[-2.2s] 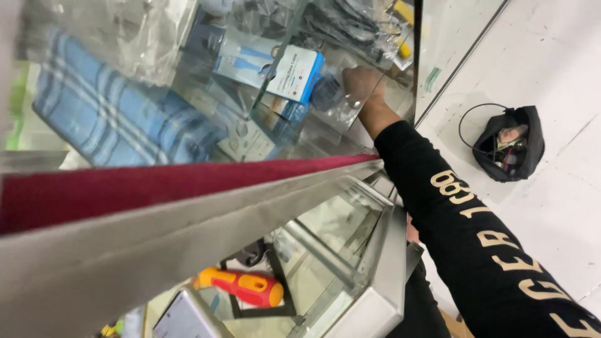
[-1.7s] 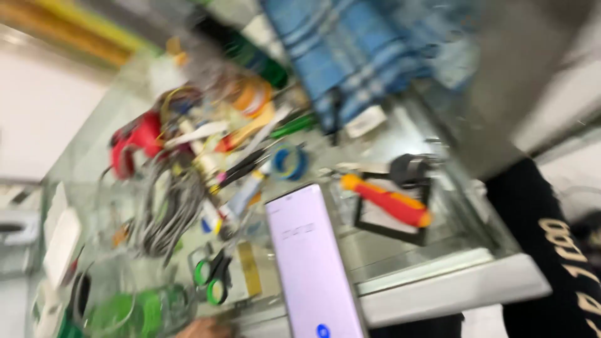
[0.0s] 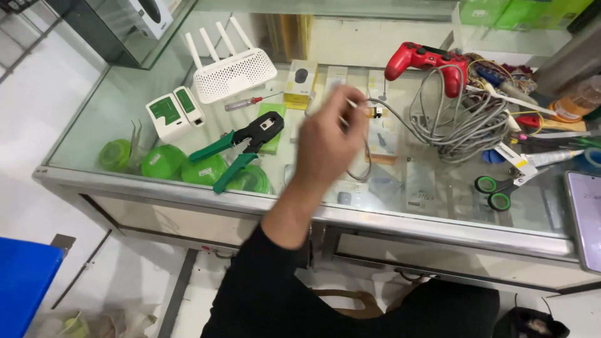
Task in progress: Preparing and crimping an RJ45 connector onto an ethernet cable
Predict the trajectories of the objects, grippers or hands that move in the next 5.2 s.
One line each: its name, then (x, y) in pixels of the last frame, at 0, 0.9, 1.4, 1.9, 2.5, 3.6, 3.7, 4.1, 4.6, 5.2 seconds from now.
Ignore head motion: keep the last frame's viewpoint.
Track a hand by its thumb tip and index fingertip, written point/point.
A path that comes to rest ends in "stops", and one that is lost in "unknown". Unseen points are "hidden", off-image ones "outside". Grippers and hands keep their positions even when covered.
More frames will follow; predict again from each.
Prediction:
grey ethernet cable: (460, 127) (509, 100) (499, 88) (499, 82) (490, 89) (444, 142) (444, 140) (498, 82) (478, 68) (489, 76)
clear RJ45 connector: hidden (453, 67) hidden hidden hidden hidden hidden hidden (430, 103) (428, 93)
left hand: (361, 121)/(362, 112) (406, 80)/(414, 67) (401, 87)/(411, 84) (408, 94)/(408, 100) (384, 80)/(386, 85) (325, 97)/(327, 99) (332, 91)/(336, 95) (406, 96)/(408, 105) (407, 96)/(406, 106) (417, 101)/(426, 106)
right hand: (572, 248)/(585, 231) (438, 78)/(447, 58) (447, 76)/(432, 62) (419, 96)/(425, 83) (413, 103)/(430, 71) (483, 78)/(488, 64) (467, 91)/(467, 72) (422, 101)/(422, 89) (421, 108)/(421, 96) (424, 102)/(415, 96)

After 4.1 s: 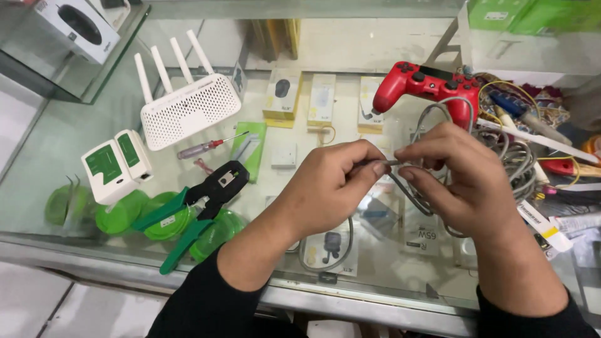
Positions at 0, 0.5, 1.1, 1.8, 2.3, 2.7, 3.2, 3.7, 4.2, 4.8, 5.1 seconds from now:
grey ethernet cable: (512, 160) (493, 145) (496, 158) (500, 154) (502, 157) (497, 158) stops
clear RJ45 connector: hidden (413, 173) (409, 160) (422, 177) (425, 185) (419, 184) (414, 182) stops
left hand: (379, 166)/(382, 176) (376, 177)/(376, 188) (392, 184)/(405, 185) (391, 188)/(408, 210) (397, 200)/(408, 218) (395, 199)/(402, 222) (392, 199)/(396, 226) (392, 196)/(396, 224) (390, 197)/(394, 224) (390, 197)/(396, 221) (390, 197)/(398, 220)
right hand: (401, 170)/(402, 153) (401, 179)/(401, 159) (404, 175)/(391, 161) (423, 185)/(408, 169) (423, 192)/(403, 177) (418, 188)/(398, 178) (413, 189)/(395, 176) stops

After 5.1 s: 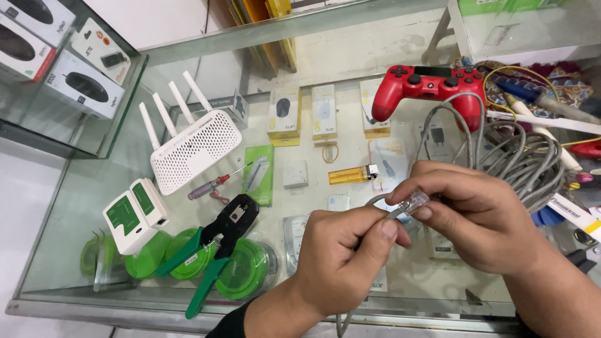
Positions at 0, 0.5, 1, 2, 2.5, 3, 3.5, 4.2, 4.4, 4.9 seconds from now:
grey ethernet cable: (507, 158) (508, 158) (508, 159) (507, 160) (508, 159) (541, 173) (470, 230) stops
clear RJ45 connector: (415, 200) (417, 201) (419, 205) (420, 204) (420, 203) hidden hidden (413, 182) (345, 283) (343, 304)
left hand: (391, 224)/(406, 245) (389, 226)/(402, 239) (388, 227)/(384, 242) (387, 225)/(387, 228) (386, 225)/(388, 225) (295, 157)/(306, 140) (263, 159)/(260, 163) (240, 293)/(247, 279) (241, 292)/(246, 282) (333, 312)/(340, 299)
right hand: (416, 208)/(394, 198) (415, 211)/(391, 198) (416, 214)/(391, 204) (415, 213)/(393, 204) (415, 213)/(393, 203) (451, 166)/(422, 123) (476, 119)/(496, 107) (415, 191)/(412, 177) (352, 284)/(343, 274) (356, 297)/(344, 252)

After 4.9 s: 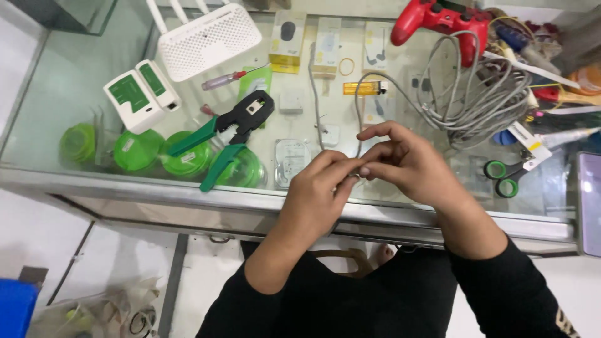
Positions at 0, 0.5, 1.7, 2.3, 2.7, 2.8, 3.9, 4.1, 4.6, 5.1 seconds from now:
grey ethernet cable: (474, 108) (525, 71) (523, 38) stops
clear RJ45 connector: (360, 172) (391, 75) (401, 64) stops
left hand: (352, 175)/(363, 161) (392, 85)/(405, 70) (399, 64)/(402, 56) (400, 69)/(404, 59) stops
right hand: (367, 171)/(362, 137) (437, 111)/(439, 102) (428, 87)/(423, 80) (428, 81)/(424, 72) (427, 81)/(428, 80) stops

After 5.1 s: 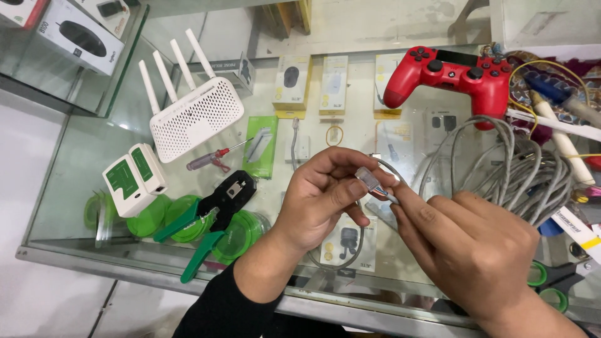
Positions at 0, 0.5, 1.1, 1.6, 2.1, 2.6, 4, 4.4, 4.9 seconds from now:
grey ethernet cable: (516, 177) (515, 175) (520, 181) (520, 177) (517, 176) (516, 176) (493, 168) (484, 168) (502, 169)
clear RJ45 connector: (367, 178) (374, 186) (370, 187) (372, 190) (372, 192) (373, 192) (393, 207) (406, 219) (439, 216)
left hand: (363, 185)/(373, 168) (370, 194)/(381, 177) (367, 195)/(374, 177) (371, 199)/(376, 180) (372, 199)/(377, 184) (373, 198)/(378, 184) (390, 210)/(392, 194) (391, 215)/(397, 202) (444, 245)/(449, 187)
right hand: (400, 201)/(401, 193) (401, 198)/(404, 195) (409, 203)/(402, 188) (405, 205)/(405, 194) (405, 205)/(405, 196) (406, 205)/(406, 196) (406, 200)/(397, 190) (406, 198)/(395, 194) (436, 219)/(431, 212)

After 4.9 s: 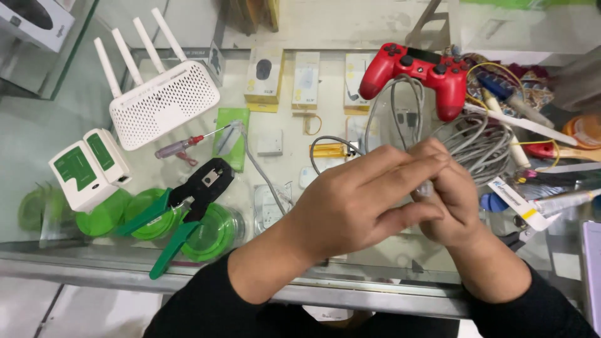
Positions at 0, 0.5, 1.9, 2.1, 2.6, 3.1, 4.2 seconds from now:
grey ethernet cable: (474, 146) (457, 142) (443, 141) (441, 143) (447, 141) (442, 141) (463, 135)
clear RJ45 connector: (424, 189) (418, 214) (413, 215) (411, 215) (408, 219) (409, 216) (401, 165)
left hand: (431, 211)/(437, 158) (430, 222)/(442, 195) (424, 219)/(430, 191) (421, 219)/(430, 192) (414, 218)/(430, 192) (415, 217)/(430, 190) (393, 176)/(403, 129)
right hand: (420, 192)/(410, 190) (418, 220)/(406, 201) (405, 218)/(402, 213) (407, 221)/(399, 213) (412, 223)/(408, 207) (408, 220)/(409, 209) (423, 158)/(424, 160)

